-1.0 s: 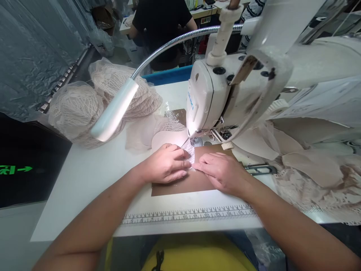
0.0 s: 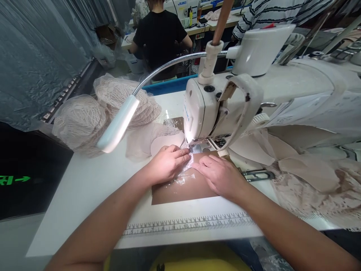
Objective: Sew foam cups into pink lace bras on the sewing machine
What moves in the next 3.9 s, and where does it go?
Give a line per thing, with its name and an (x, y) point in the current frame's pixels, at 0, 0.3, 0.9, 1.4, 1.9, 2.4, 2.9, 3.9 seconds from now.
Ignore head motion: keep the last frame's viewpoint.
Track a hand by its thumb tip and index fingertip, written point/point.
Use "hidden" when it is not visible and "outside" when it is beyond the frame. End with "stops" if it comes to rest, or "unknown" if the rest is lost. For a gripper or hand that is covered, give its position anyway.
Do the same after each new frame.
pink lace bra piece with foam cup: (171, 147) (170, 143) (168, 141) (175, 158) (178, 161) (175, 158) (173, 155) (166, 143)
left hand: (185, 164)/(193, 157) (185, 162)/(192, 156) (184, 160)/(190, 150) (188, 168)/(183, 158) (189, 173)/(193, 160) (186, 167)/(191, 157) (184, 163)/(191, 154) (178, 155)/(185, 147)
right hand: (207, 169)/(194, 168) (207, 165)/(193, 161) (206, 162)/(193, 157) (206, 161)/(195, 157) (204, 165)/(196, 165) (201, 172)/(200, 174) (199, 171)/(196, 170) (196, 166)/(191, 160)

